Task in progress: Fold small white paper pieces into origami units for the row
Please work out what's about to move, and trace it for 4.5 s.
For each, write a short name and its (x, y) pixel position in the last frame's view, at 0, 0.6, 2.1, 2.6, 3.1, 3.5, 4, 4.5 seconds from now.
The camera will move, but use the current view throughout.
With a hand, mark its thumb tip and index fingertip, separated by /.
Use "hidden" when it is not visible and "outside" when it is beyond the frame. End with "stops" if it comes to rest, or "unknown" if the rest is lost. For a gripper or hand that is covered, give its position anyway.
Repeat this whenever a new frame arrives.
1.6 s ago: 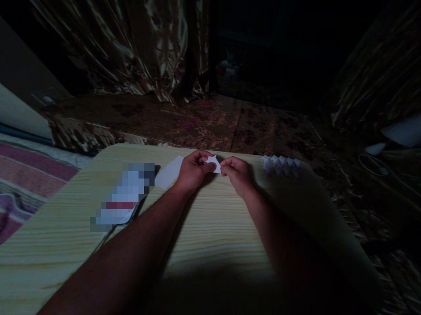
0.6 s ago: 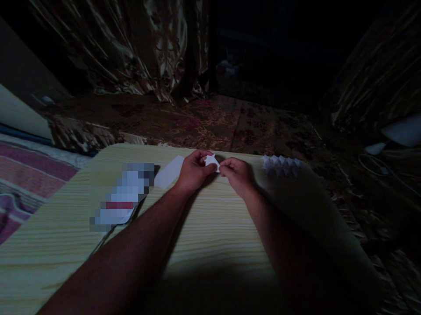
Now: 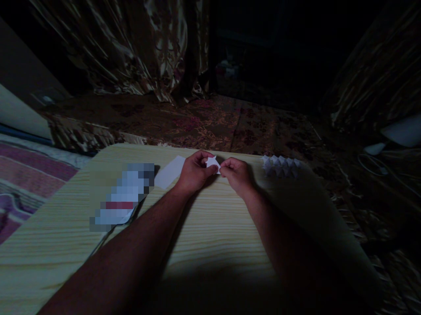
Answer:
right hand: (221, 169)/(221, 169) (221, 169)/(221, 167) (220, 164)/(223, 157) (222, 163)/(225, 164) (221, 164)/(222, 163) stops

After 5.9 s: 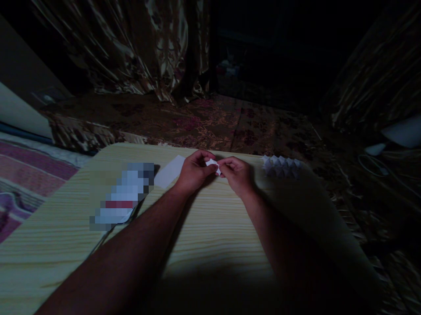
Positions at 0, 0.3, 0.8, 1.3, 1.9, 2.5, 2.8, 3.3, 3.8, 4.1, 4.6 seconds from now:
left hand: (219, 167)/(214, 158) (218, 167)/(212, 155) (219, 165)/(213, 155) (220, 164)/(216, 164) (223, 167)/(218, 167) (223, 169)/(219, 167) (221, 167)/(217, 166) (217, 162)/(213, 161) (218, 163)/(215, 163) stops

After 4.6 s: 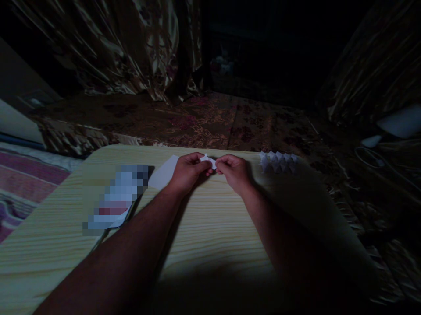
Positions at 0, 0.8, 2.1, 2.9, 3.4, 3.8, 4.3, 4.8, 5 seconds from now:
small white folded paper: (210, 161) (209, 162) (214, 164) (215, 163) (216, 163) (217, 168) (216, 167) stops

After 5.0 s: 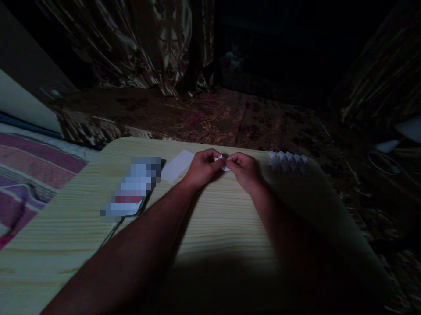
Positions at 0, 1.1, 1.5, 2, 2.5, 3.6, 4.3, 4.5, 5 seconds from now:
left hand: (225, 160)/(223, 160) (224, 161)/(220, 151) (223, 160)/(219, 149) (223, 157)/(219, 151) (224, 159)/(222, 152) (224, 162)/(224, 156) stops
right hand: (226, 161)/(227, 162) (225, 161)/(227, 163) (225, 160)/(226, 161) (227, 159)/(227, 161) (230, 157)/(230, 153) (227, 161)/(228, 157) stops

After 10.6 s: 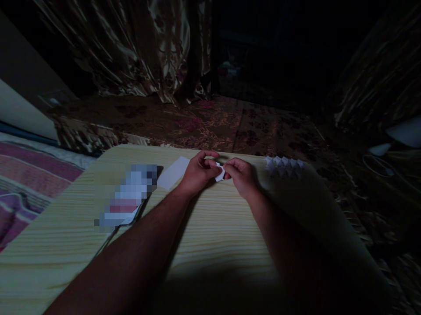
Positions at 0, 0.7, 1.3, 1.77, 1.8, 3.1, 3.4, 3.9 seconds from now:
left hand: (223, 171)/(218, 156) (221, 166)/(218, 159) (221, 167)/(216, 160) (222, 169)/(216, 159) (222, 170)/(216, 159) (221, 169)/(216, 157) (216, 162)/(213, 155) (216, 162)/(214, 160)

